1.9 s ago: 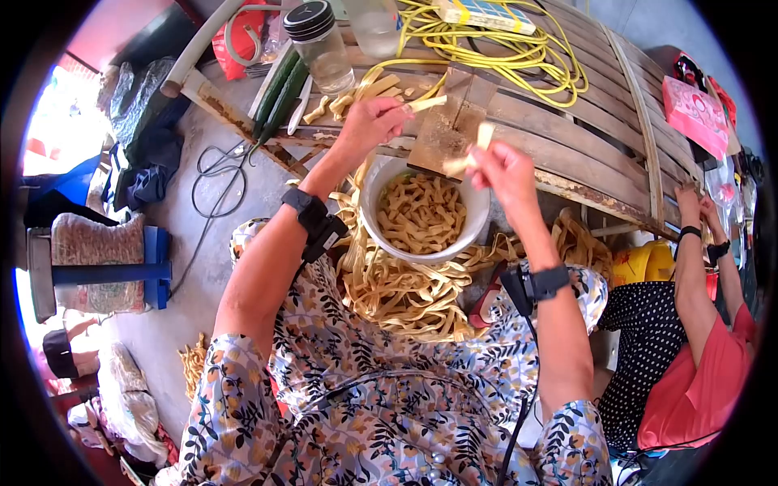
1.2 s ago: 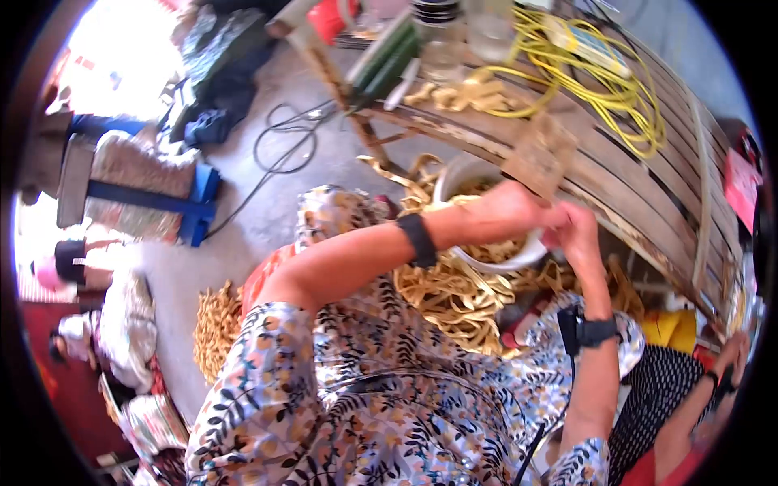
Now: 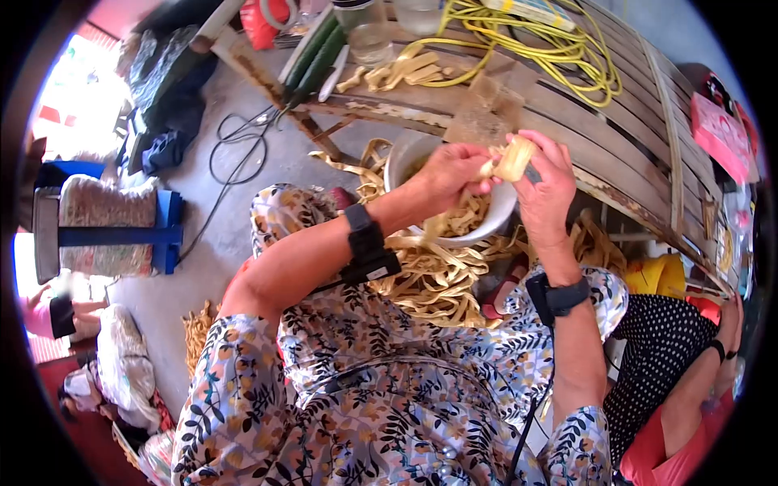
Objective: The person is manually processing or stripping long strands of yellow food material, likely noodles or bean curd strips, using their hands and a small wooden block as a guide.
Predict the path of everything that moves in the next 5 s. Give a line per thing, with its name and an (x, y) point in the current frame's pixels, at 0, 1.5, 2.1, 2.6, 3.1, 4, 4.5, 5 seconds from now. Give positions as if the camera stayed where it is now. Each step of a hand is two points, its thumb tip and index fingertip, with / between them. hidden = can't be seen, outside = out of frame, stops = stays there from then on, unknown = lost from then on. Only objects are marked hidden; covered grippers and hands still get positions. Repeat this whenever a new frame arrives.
long yellow bean curd strip: (496, 165) (495, 169) (496, 169) (500, 161) (493, 159) (491, 77) (470, 75) (468, 132)
left hand: (490, 155)/(498, 162) (487, 167)/(488, 186) (481, 173)/(481, 190) (505, 170)/(505, 181) (492, 169)/(493, 182) (476, 76)/(472, 83) (461, 81)/(462, 88) (475, 120)/(487, 139)
right hand: (505, 166)/(510, 139) (510, 162)/(506, 156) (531, 153)/(519, 153) (512, 152)/(504, 151) (499, 161)/(498, 155) (536, 88)/(533, 88) (533, 105)/(530, 107) (515, 157)/(515, 148)

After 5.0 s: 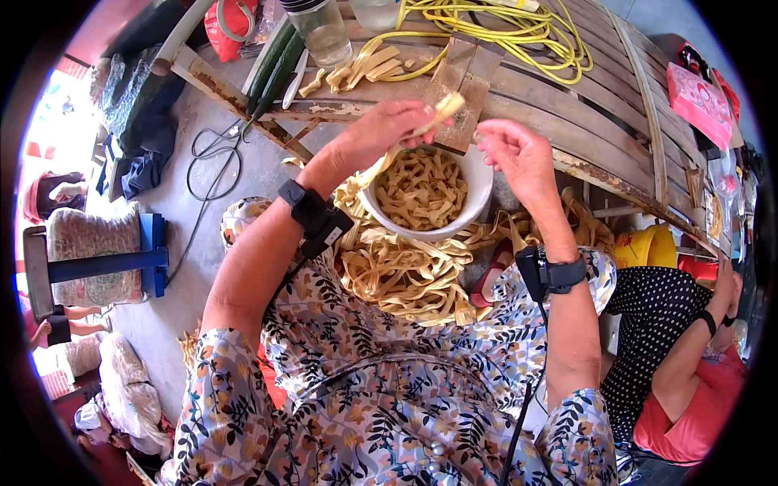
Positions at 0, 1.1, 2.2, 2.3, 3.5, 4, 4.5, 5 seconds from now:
long yellow bean curd strip: (428, 122) (447, 197) (461, 150) (463, 153) (459, 161) (458, 156) (452, 97) (459, 65)
left hand: (433, 109)/(449, 127) (438, 175)/(432, 170) (456, 136)/(462, 138) (464, 144)/(464, 144) (451, 157)/(452, 176) (444, 153)/(441, 173) (430, 94)/(431, 107) (440, 62)/(436, 69)
right hand: (479, 141)/(479, 133) (443, 211)/(437, 218) (458, 152)/(466, 150) (460, 156)/(464, 159) (471, 156)/(467, 151) (474, 155)/(469, 147) (501, 92)/(486, 98) (503, 69)/(491, 69)

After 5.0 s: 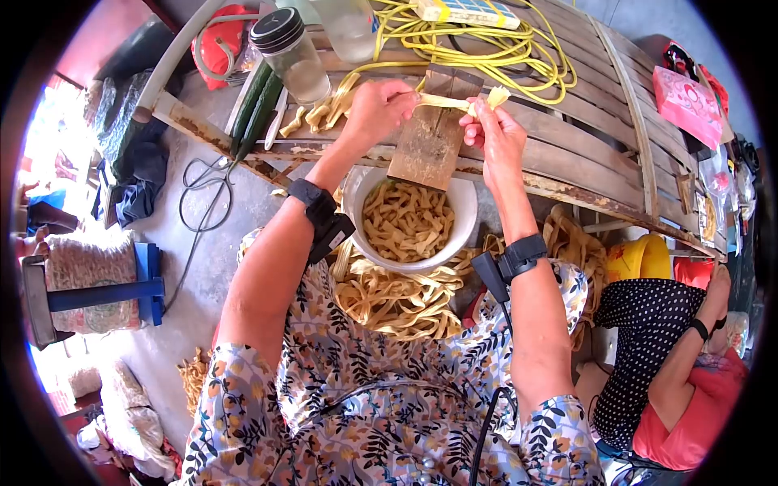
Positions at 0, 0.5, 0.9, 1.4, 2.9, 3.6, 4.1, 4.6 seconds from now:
long yellow bean curd strip: (435, 101) (415, 103) (430, 164) (443, 213) (441, 199) (449, 198) (444, 203) (439, 206)
left hand: (416, 99)/(414, 106) (407, 107)/(405, 114) (421, 171)/(427, 166) (426, 218)/(431, 206) (433, 185)/(438, 189) (442, 204)/(450, 213) (432, 207)/(437, 227) (425, 206)/(430, 226)
right hand: (480, 102)/(468, 102) (472, 118)/(465, 126) (462, 173)/(470, 159) (443, 201)/(442, 211) (432, 200)/(438, 198) (489, 178)/(485, 170) (474, 176)/(458, 183) (457, 204)/(451, 194)

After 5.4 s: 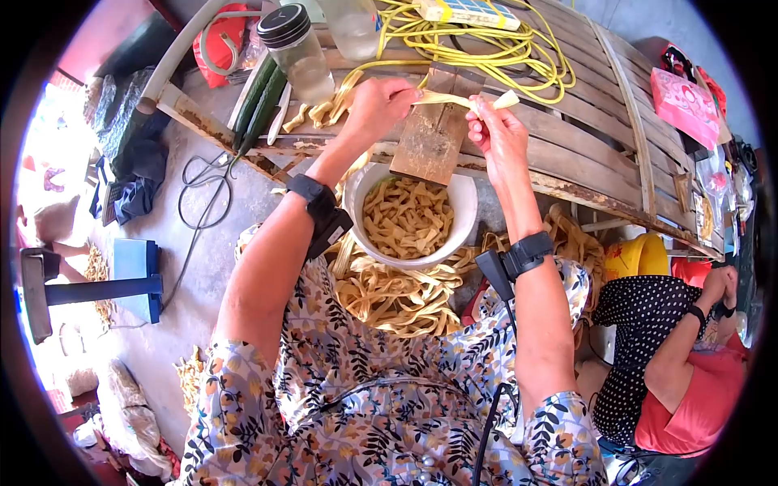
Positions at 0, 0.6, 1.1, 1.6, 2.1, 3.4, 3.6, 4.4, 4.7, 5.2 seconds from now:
long yellow bean curd strip: (433, 97) (422, 105) (406, 155) (428, 187) (429, 222) (441, 192) (436, 184) (441, 197) (439, 199) (437, 184)
left hand: (418, 94)/(412, 105) (410, 99)/(406, 108) (407, 146)/(422, 161) (417, 190)/(419, 183) (414, 194)/(412, 194) (450, 199)/(435, 189) (438, 188)/(429, 174) (428, 194)/(429, 215) (424, 196)/(423, 217) (422, 181)/(421, 202)
right hand: (482, 101)/(470, 100) (472, 111)/(467, 116) (457, 189)/(459, 178) (471, 174)/(464, 156) (428, 236)/(416, 239) (435, 198)/(433, 197) (439, 199)/(438, 192) (454, 192)/(451, 184) (462, 180)/(454, 185) (463, 180)/(456, 171)

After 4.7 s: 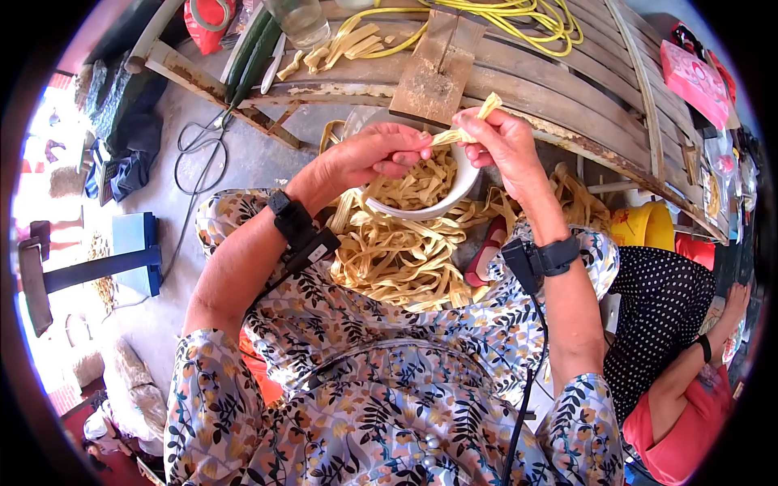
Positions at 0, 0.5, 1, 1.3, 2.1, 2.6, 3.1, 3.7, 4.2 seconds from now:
long yellow bean curd strip: (442, 137) (440, 120) (441, 111) (437, 47) (410, 38) (442, 114) (442, 156) (437, 150) (448, 143)
left hand: (425, 135)/(424, 157) (423, 117)/(423, 140) (419, 107)/(421, 127) (413, 49)/(415, 57) (398, 47)/(409, 58) (426, 128)/(425, 131) (422, 157)/(425, 148) (427, 132)/(437, 147) (448, 138)/(461, 155)
right hand: (468, 116)/(459, 123) (469, 116)/(461, 108) (475, 104)/(466, 100) (483, 49)/(480, 52) (474, 75)/(465, 80) (475, 111)/(472, 101) (463, 148)/(467, 160) (468, 190)/(424, 177) (439, 143)/(440, 110)

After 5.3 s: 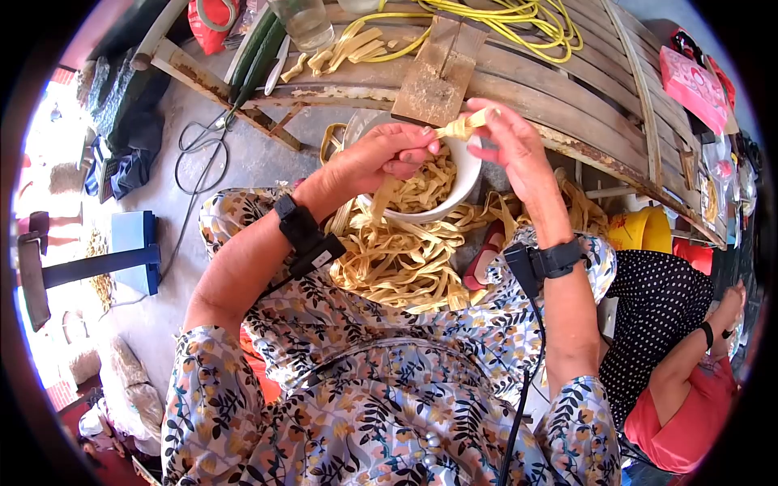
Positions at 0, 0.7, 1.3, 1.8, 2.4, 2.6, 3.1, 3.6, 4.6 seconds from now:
long yellow bean curd strip: (446, 131) (444, 136) (442, 126) (449, 122) (430, 124) (426, 120) (440, 47) (443, 44) (437, 122)
left hand: (429, 134)/(434, 153) (439, 143)/(441, 157) (448, 135)/(448, 148) (454, 129)/(460, 140) (428, 129)/(431, 150) (426, 126)/(430, 140) (419, 47)/(416, 51) (422, 41)/(418, 45) (426, 120)/(430, 113)
right hand: (482, 115)/(472, 108) (471, 120)/(468, 133) (452, 117)/(446, 120) (473, 94)/(463, 98) (448, 123)/(444, 116) (457, 109)/(449, 106) (485, 51)/(481, 53) (485, 48)/(481, 50) (479, 101)/(471, 98)

